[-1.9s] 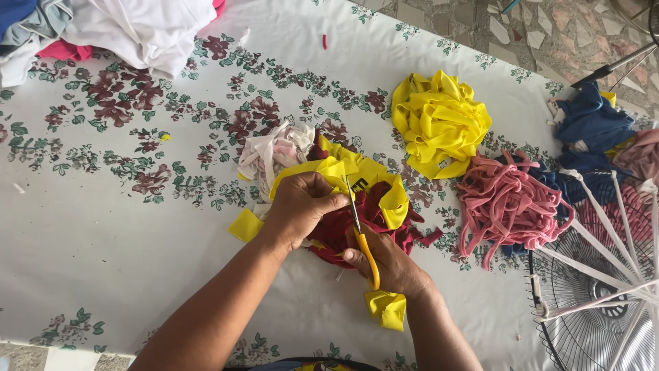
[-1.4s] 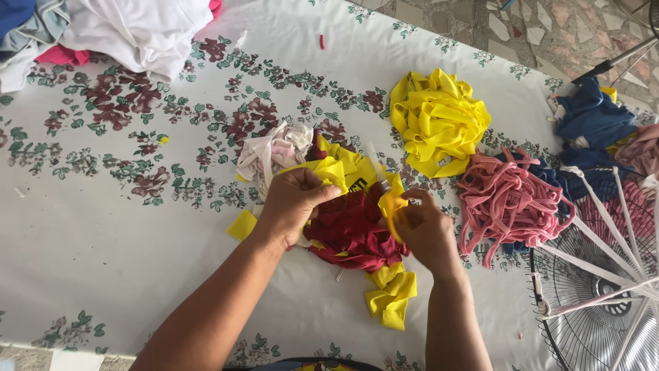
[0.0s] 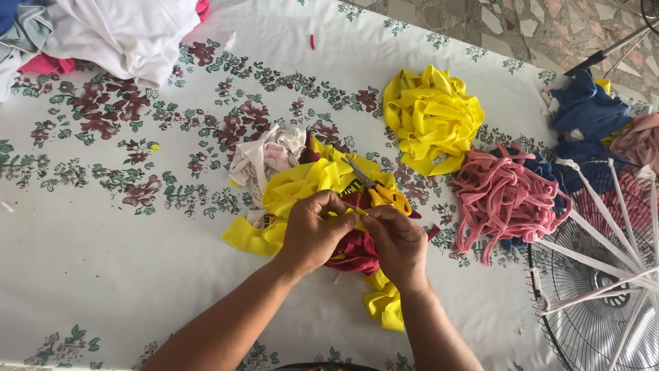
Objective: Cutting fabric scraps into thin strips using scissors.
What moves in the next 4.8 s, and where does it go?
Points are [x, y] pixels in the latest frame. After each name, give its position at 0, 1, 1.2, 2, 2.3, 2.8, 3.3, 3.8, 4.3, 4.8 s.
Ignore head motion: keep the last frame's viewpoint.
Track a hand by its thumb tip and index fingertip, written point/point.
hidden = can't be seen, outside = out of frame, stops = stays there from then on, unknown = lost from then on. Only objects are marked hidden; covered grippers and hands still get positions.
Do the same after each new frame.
long yellow fabric strip: [357, 211] [367, 215] [359, 213] [366, 215] [365, 214] [376, 223] [366, 224] [360, 232] [354, 221] [356, 234]
left hand: [353, 219]/[345, 221] [362, 225]/[349, 232] [357, 211]/[350, 216] [360, 217]/[364, 219] [360, 220]/[366, 221] [368, 228]/[373, 226] [357, 226]/[364, 224] [356, 226]/[360, 225] [338, 208]/[345, 216] [348, 218]/[357, 223]
right hand: [366, 222]/[367, 219] [379, 220]/[375, 214] [374, 222]/[371, 221] [369, 225]/[372, 225] [370, 225]/[377, 219] [384, 227]/[382, 221] [372, 231]/[372, 226] [370, 235]/[367, 232] [366, 234]/[362, 227] [364, 237]/[356, 237]

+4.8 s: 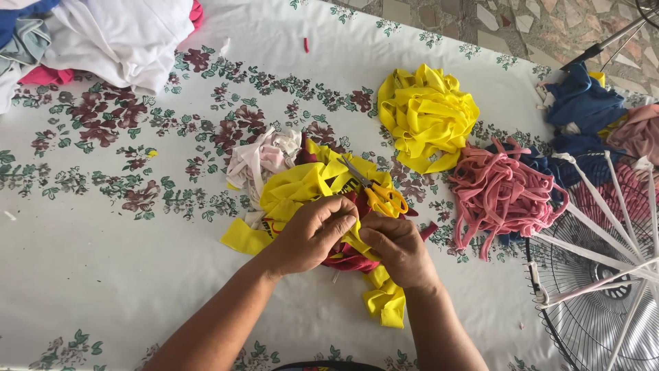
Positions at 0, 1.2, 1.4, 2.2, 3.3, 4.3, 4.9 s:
long yellow fabric strip: [355, 232] [363, 216] [357, 210] [353, 207] [344, 200] [345, 189] [341, 195]
left hand: [347, 216]/[356, 221] [364, 230]/[370, 218] [360, 217]/[367, 217] [348, 204]/[350, 208] [350, 200]/[353, 197] [253, 168]/[254, 162] [319, 183]/[319, 177]
right hand: [363, 235]/[356, 235] [372, 227]/[370, 222] [367, 222]/[365, 214] [371, 219]/[371, 208] [345, 221]/[345, 240] [463, 188]/[466, 202] [362, 219]/[359, 222]

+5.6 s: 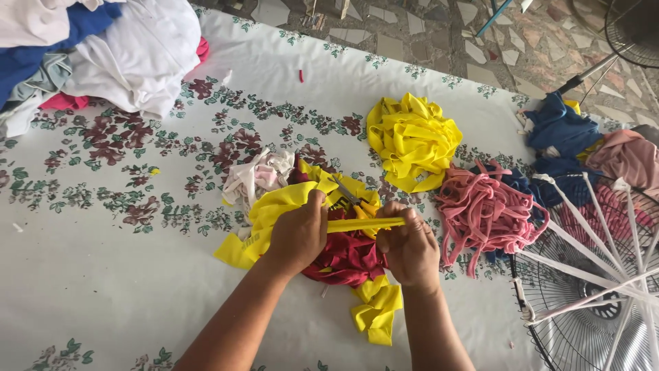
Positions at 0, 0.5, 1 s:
long yellow fabric strip: [352, 224] [333, 212] [332, 213]
right hand: [411, 210]/[403, 232] [350, 209]/[353, 210] [341, 216]/[339, 210]

